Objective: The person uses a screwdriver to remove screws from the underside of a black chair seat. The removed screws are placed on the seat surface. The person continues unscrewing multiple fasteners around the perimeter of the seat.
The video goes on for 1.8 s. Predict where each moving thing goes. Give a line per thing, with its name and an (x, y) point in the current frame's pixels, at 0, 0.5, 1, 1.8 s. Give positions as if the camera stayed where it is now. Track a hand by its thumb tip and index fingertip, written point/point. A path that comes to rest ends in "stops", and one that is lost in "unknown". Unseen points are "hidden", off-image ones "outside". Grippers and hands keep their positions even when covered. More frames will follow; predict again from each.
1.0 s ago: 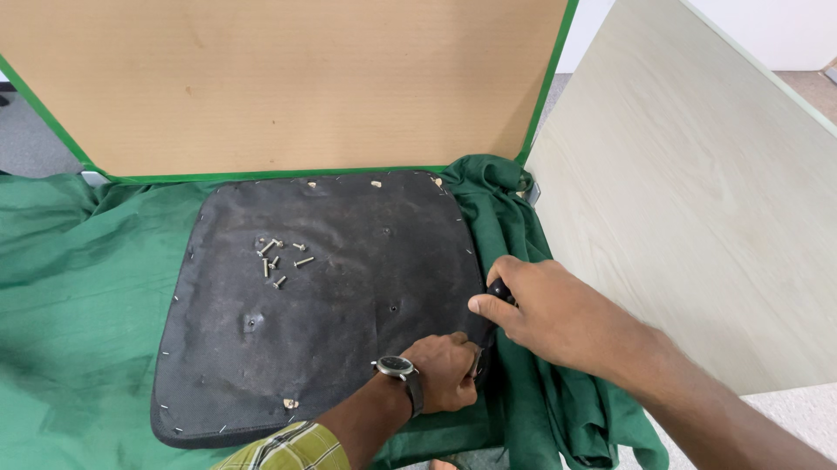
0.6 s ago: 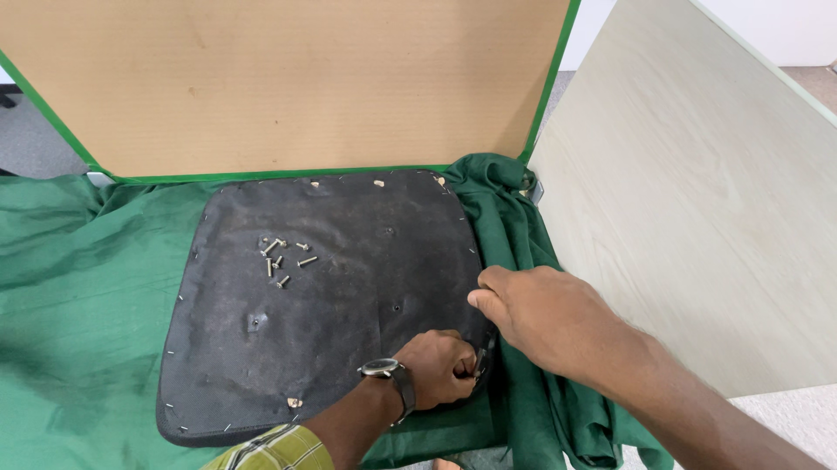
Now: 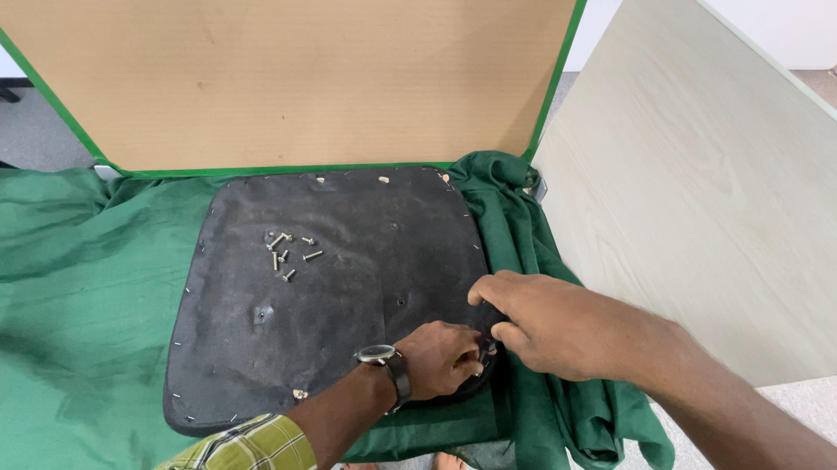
left hand: (477, 368)/(469, 369) (491, 364)/(471, 362) (468, 358)/(482, 326) (505, 355)/(487, 328)
right hand: (501, 337)/(483, 309) (495, 303)/(536, 303) (492, 322)/(497, 297) (481, 304)/(499, 271)

